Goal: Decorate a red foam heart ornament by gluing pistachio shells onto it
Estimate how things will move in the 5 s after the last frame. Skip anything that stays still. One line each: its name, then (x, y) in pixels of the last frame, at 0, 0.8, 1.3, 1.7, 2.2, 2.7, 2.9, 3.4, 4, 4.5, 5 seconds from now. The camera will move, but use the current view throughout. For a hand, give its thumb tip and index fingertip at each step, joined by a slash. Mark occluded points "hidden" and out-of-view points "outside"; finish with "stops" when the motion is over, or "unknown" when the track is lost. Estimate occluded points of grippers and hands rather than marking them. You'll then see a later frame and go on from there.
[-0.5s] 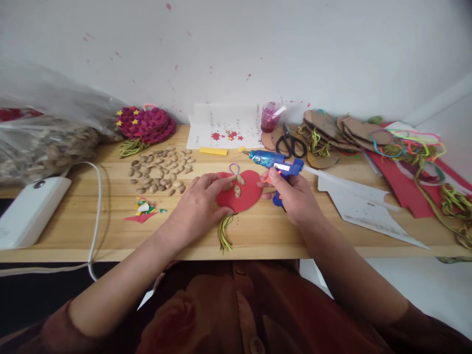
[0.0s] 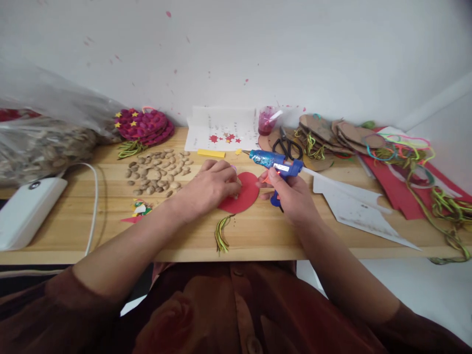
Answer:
blue hot glue gun: (277, 165) (280, 165) (286, 159) (282, 135) (258, 153) (256, 157) (263, 152) (268, 160) stops
pistachio shell: hidden hidden (234, 165) (221, 149) (232, 157) (231, 159) (224, 151) (215, 142) (217, 145) stops
left hand: (237, 192)/(239, 191) (240, 190)/(236, 194) (234, 169)/(234, 172) (221, 151)/(223, 158) (232, 157)/(232, 162) (232, 161)/(230, 163) (224, 150)/(223, 161) (214, 139)/(214, 152) (215, 142)/(216, 156) stops
right hand: (268, 168)/(264, 176) (270, 163)/(267, 175) (281, 161)/(274, 171) (270, 141)/(261, 151) (247, 157)/(239, 157) (245, 162)/(240, 163) (252, 159)/(244, 162) (256, 169)/(252, 184) (255, 170)/(248, 178) (254, 169)/(249, 180) (257, 169)/(253, 182)

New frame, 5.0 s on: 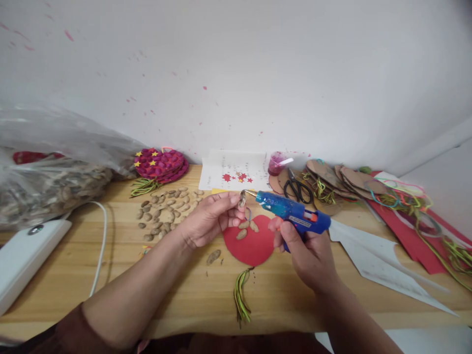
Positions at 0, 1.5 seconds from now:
pistachio shell: (243, 198) (237, 189)
left hand: (241, 196)/(239, 207) (236, 190)/(229, 201)

